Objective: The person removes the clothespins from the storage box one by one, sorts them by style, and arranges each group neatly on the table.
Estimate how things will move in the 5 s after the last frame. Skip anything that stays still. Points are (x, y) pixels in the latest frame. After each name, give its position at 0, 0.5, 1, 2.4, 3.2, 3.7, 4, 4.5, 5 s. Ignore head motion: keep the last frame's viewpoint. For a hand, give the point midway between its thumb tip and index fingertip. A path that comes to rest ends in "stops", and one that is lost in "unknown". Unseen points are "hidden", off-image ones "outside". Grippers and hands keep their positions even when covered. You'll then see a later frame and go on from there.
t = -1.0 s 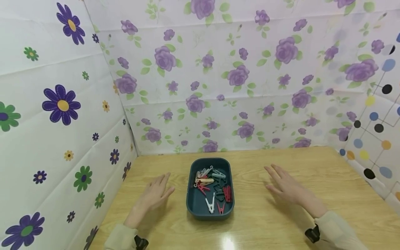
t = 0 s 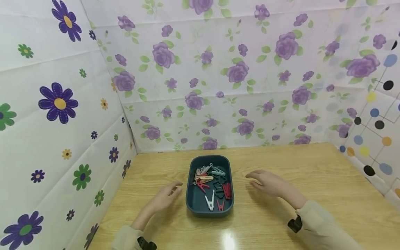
red clothespin: (227, 190) (227, 190) (227, 190) (226, 196) (224, 204) (225, 173) (245, 164) (251, 171) hidden
left hand: (181, 183) (188, 187) stops
right hand: (244, 178) (228, 180) (221, 187) (224, 188) (225, 198) (226, 173) (242, 165) (249, 174) (245, 169)

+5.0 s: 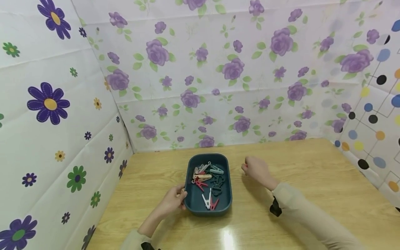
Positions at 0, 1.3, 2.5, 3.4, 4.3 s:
red clothespin: (214, 204) (212, 205) (213, 190) (252, 163) (257, 166)
right hand: (242, 166) (211, 202) (211, 191) (247, 165) (253, 168)

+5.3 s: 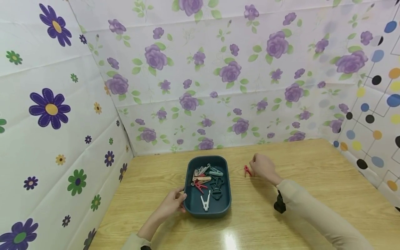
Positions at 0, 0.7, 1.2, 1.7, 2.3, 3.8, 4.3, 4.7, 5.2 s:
red clothespin: (200, 186) (200, 186) (200, 186) (199, 183) (197, 180) (244, 159) (260, 163) (263, 166) (263, 167)
right hand: (249, 163) (221, 158) (199, 175) (195, 185) (201, 181) (243, 163) (258, 167) (260, 168) (260, 170)

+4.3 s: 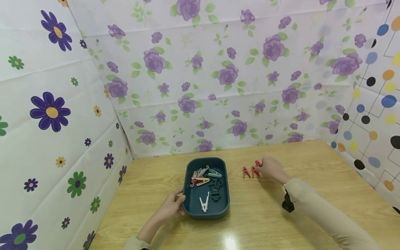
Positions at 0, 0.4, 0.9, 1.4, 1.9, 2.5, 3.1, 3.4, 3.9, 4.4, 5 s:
beige clothespin: (202, 181) (202, 181) (202, 181) (202, 181) (202, 181) (202, 181) (198, 180) (194, 183) (199, 196) stops
right hand: (256, 168) (259, 169) (258, 171) (257, 168) (237, 163) (212, 169) (197, 180) (192, 184) (198, 185) (203, 181) (201, 187)

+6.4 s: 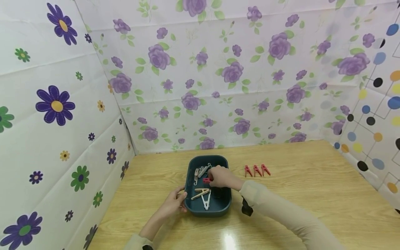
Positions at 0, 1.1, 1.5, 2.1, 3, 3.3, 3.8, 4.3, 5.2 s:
red clothespin: (207, 181) (217, 167) (228, 166) (247, 165) (266, 165) (271, 165) (272, 166) stops
right hand: (209, 181) (216, 169) (224, 167) (243, 167) (263, 168) (266, 170) (268, 171) (270, 168) (245, 165)

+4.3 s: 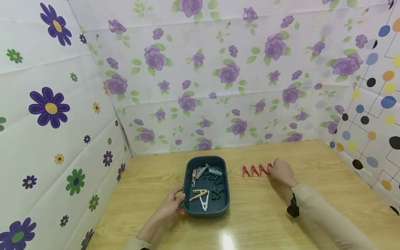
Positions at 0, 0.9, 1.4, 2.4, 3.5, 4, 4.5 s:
dark green clip: (217, 194) (217, 194) (217, 194) (216, 192) (215, 180) (219, 171) (232, 170)
right hand: (267, 168) (242, 165) (224, 171) (216, 187) (211, 180) (221, 171) (232, 172)

